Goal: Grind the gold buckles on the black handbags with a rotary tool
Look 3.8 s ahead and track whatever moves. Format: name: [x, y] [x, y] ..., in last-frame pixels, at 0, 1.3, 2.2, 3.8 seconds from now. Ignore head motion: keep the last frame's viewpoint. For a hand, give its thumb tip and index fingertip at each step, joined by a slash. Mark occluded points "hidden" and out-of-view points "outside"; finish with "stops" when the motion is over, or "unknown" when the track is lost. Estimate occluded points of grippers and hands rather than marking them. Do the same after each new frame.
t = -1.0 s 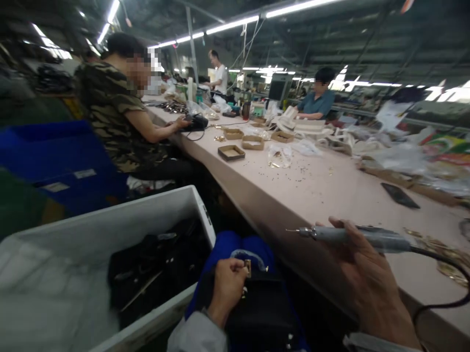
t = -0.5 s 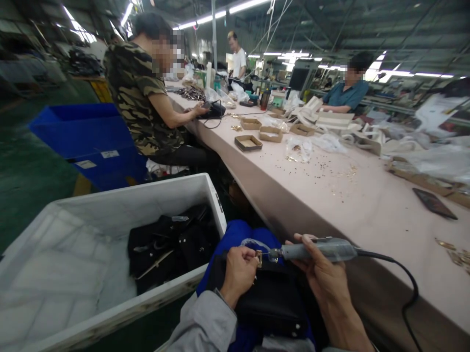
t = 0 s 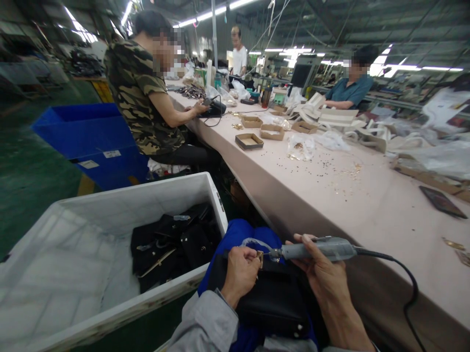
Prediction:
left hand: [257, 262]/[264, 260] [259, 262]/[262, 249] [259, 258]/[264, 250] [252, 285]/[255, 284]

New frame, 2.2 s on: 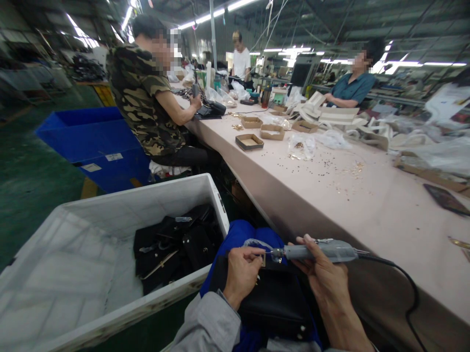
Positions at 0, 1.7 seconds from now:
gray corded rotary tool: [317, 252] [314, 243]
left hand: [260, 259]/[265, 251] [254, 287]/[257, 286]

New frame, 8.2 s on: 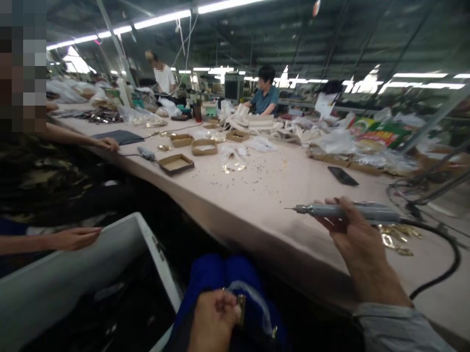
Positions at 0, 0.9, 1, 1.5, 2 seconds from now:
gray corded rotary tool: [347, 212] [318, 309] [317, 311] [316, 316] [316, 318]
right hand: [337, 198]/[339, 203] [298, 296]/[300, 282] [295, 299]/[298, 283] [292, 304]/[296, 285] [292, 308]/[295, 289]

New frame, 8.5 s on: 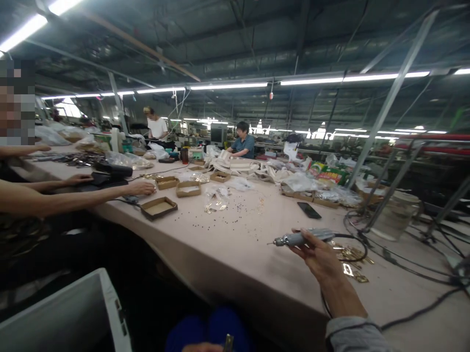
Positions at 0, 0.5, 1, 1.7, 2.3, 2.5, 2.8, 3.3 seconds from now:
gray corded rotary tool: [304, 238] [307, 325] [303, 345] [303, 346] outside outside outside [238, 345]
right hand: [301, 231]/[302, 232] [298, 314]/[302, 306] [292, 335]/[300, 323] [290, 337]/[299, 325] [282, 346]/[294, 326] [272, 348]/[282, 336] outside/[263, 332] outside/[222, 351]

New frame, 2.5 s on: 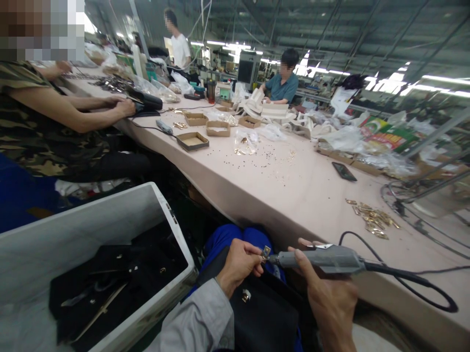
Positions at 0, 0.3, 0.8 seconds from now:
gray corded rotary tool: [317, 259] [302, 254] [272, 242]
right hand: [297, 251]/[305, 247] [282, 249]/[290, 241] [258, 253]/[259, 242]

